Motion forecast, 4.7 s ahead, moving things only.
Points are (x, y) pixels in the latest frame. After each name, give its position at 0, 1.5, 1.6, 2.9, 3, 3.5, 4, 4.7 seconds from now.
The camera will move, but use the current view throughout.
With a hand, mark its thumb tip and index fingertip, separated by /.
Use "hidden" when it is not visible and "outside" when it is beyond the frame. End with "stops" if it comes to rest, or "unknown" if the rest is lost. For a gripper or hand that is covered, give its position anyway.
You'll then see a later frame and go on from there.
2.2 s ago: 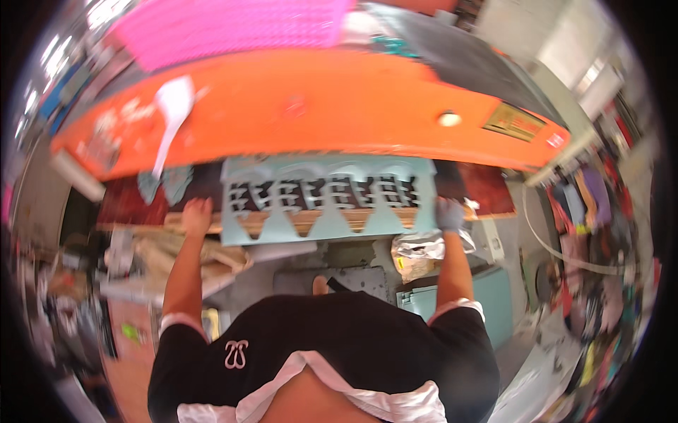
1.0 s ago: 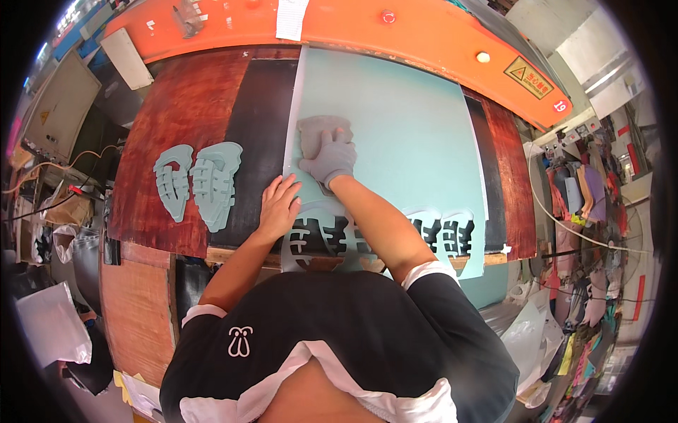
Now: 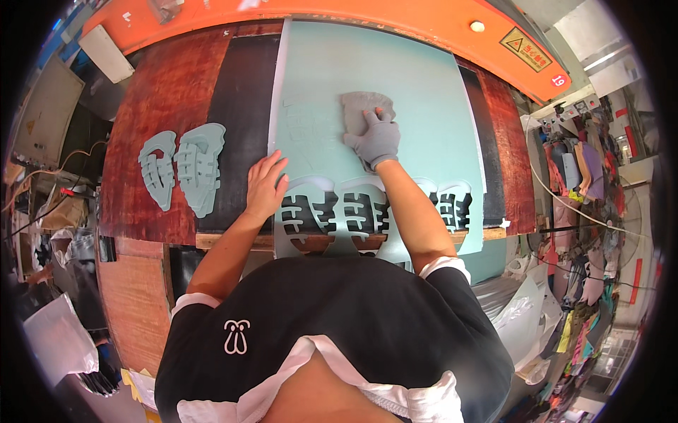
grey-brown cutting die: (367, 118) hidden hidden (378, 264) (378, 264) (378, 264) (363, 296) (413, 284)
large mint-green sheet: (373, 127) (373, 127) (373, 127) (379, 215) (380, 239) (382, 305) stops
red wooden sliding table with black cutting board: (334, 132) (362, 185) (363, 179) (354, 224) (353, 242) (355, 299) stops
left hand: (285, 179)/(284, 161) (258, 199)/(252, 209) (256, 200)/(249, 209) (271, 279)/(267, 287) (276, 302)/(273, 310) (288, 348)/(284, 354) (336, 328)/(335, 319) (334, 329)/(332, 321)
right hand: (346, 140)/(364, 115) (515, 168)/(506, 165) (521, 160)/(511, 159) (479, 246)/(476, 248) (480, 261)/(477, 262) (460, 295)/(472, 284) (345, 312)/(369, 285) (396, 302)/(417, 279)

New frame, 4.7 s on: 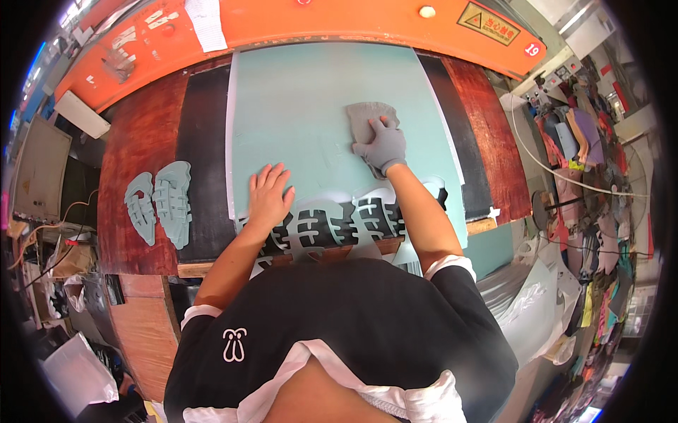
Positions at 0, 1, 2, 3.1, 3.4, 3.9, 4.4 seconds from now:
grey-brown cutting die: (372, 130) (369, 133) (359, 147) (359, 147) (359, 147) (359, 147) (378, 233)
large mint-green sheet: (337, 137) (337, 137) (350, 178) (344, 203) (348, 206) (362, 273) (366, 293)
red wooden sliding table with black cutting board: (316, 148) (316, 148) (338, 186) (340, 209) (340, 224) (352, 295) (364, 318)
left hand: (290, 190)/(286, 173) (287, 194)/(284, 177) (232, 238)/(229, 248) (229, 236)/(225, 244) (242, 277)/(239, 285) (279, 364)/(279, 370) (287, 384)/(281, 381)
right hand: (357, 149)/(374, 122) (369, 140)/(385, 117) (458, 185)/(462, 176) (456, 189)/(458, 191) (464, 219)/(464, 223) (476, 293)/(476, 293) (374, 317)/(396, 289)

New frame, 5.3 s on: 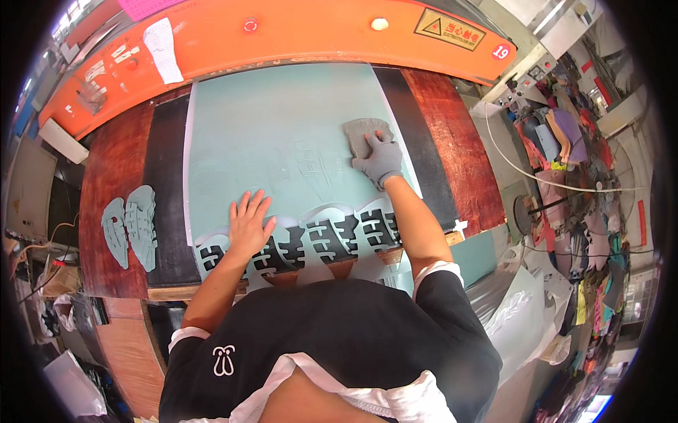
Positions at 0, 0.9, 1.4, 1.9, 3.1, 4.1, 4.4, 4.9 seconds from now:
grey-brown cutting die: (369, 144) (371, 148) (364, 111) hidden hidden (365, 125) (402, 126) (443, 167)
large mint-green sheet: (297, 161) (297, 161) (299, 135) (286, 81) (288, 88) (289, 146) stops
red wooden sliding table with black cutting board: (288, 169) (288, 169) (293, 140) (278, 108) (282, 105) (270, 152) stops
left hand: (272, 221)/(267, 200) (269, 227)/(264, 208) (197, 226)/(186, 218) (191, 128)/(189, 130) (189, 127)/(185, 132) (202, 261)/(200, 265) (199, 260)/(197, 264) (189, 248)/(182, 246)
right hand: (355, 163)/(369, 137) (379, 161)/(398, 143) (430, 192)/(432, 189) (377, 50)/(376, 55) (386, 104)/(387, 111) (354, 132)/(376, 112) (395, 122)/(406, 114) (417, 177)/(430, 168)

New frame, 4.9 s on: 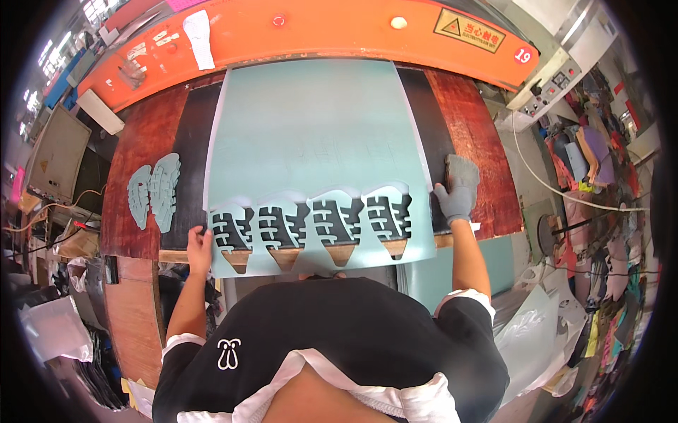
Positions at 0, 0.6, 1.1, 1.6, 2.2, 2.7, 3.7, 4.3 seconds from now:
large mint-green sheet: (316, 148) (312, 157) (290, 148) (283, 130) (286, 143) (296, 147) (289, 148) (304, 145)
bunch of mint-green cut shoe pieces: hidden hidden hidden (257, 178) (294, 44) (291, 153) (307, 69) (334, 159)
left hand: (208, 233)/(202, 230) (211, 225)/(209, 230) (237, 202)/(248, 202) (241, 195)/(262, 191) (238, 205)/(255, 203) (255, 213)/(270, 214) (284, 206)/(303, 209) (304, 202)/(320, 207)
right hand: (436, 189)/(450, 181) (431, 220)/(431, 217) (313, 186)/(314, 167) (265, 169)/(266, 168) (306, 38)/(303, 43) (303, 174)/(301, 169) (328, 50)/(325, 59) (348, 185)/(346, 178)

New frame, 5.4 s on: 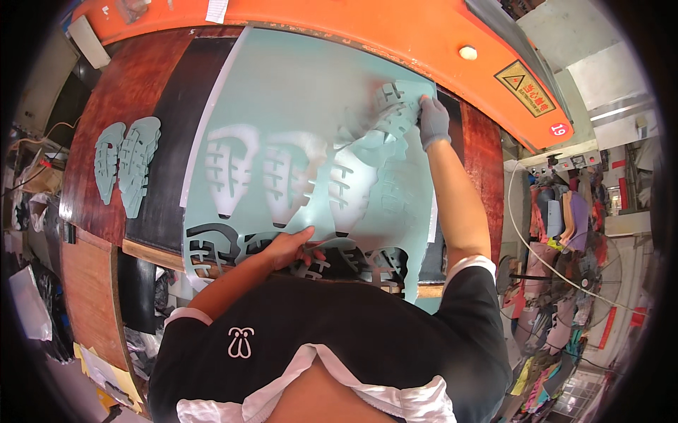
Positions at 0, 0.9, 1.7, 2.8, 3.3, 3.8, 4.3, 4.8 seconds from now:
large mint-green sheet: (318, 148) (350, 165) (342, 152) (326, 156) (327, 152) (329, 149) (330, 148) (313, 137)
bunch of mint-green cut shoe pieces: (397, 106) (403, 192) (406, 186) (441, 121) (448, 134) (431, 117) (451, 96) (502, 115)
left hand: (312, 230)/(322, 239) (304, 258)/(306, 254) (390, 246)/(390, 241) (386, 225)/(393, 200) (399, 208)/(411, 190) (416, 183)/(426, 177) (401, 210)/(408, 205) (392, 222)/(407, 201)
right hand: (427, 97)/(423, 104) (406, 222)/(407, 212) (419, 199)/(415, 188) (471, 121)/(462, 119) (472, 131)/(463, 130) (458, 114)/(449, 116) (473, 88)/(466, 93) (528, 107)/(517, 109)

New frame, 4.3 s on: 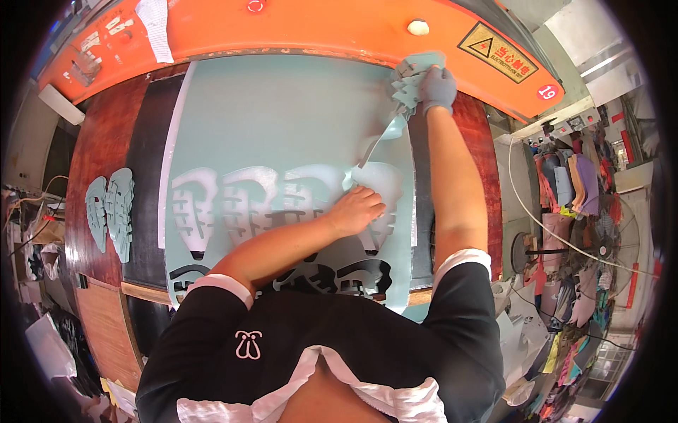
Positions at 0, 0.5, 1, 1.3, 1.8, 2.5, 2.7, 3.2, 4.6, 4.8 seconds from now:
large mint-green sheet: (291, 164) (273, 156) (273, 156) (273, 156) (273, 156) (273, 156) (273, 156) (279, 189) (286, 180) (288, 179)
bunch of mint-green cut shoe pieces: (413, 80) (466, 92) (241, 193) (163, 224) (70, 167) hidden hidden hidden hidden hidden
left hand: (374, 216)/(381, 210) (367, 229)/(379, 206) (227, 219)/(200, 182) (167, 239)/(160, 216) (156, 264)/(152, 262) (149, 264)/(148, 264) (166, 258)/(162, 249) (174, 295)/(178, 307) (166, 206)/(163, 204) (164, 209)/(158, 205)
right hand: (436, 66)/(431, 73) (496, 75)/(484, 81) (258, 175)/(258, 180) (165, 229)/(166, 222) (77, 176)/(79, 166) (273, 187)/(276, 173) (407, 224)/(420, 219) (415, 282)/(413, 286) (414, 219)/(419, 223) (426, 221)/(437, 220)

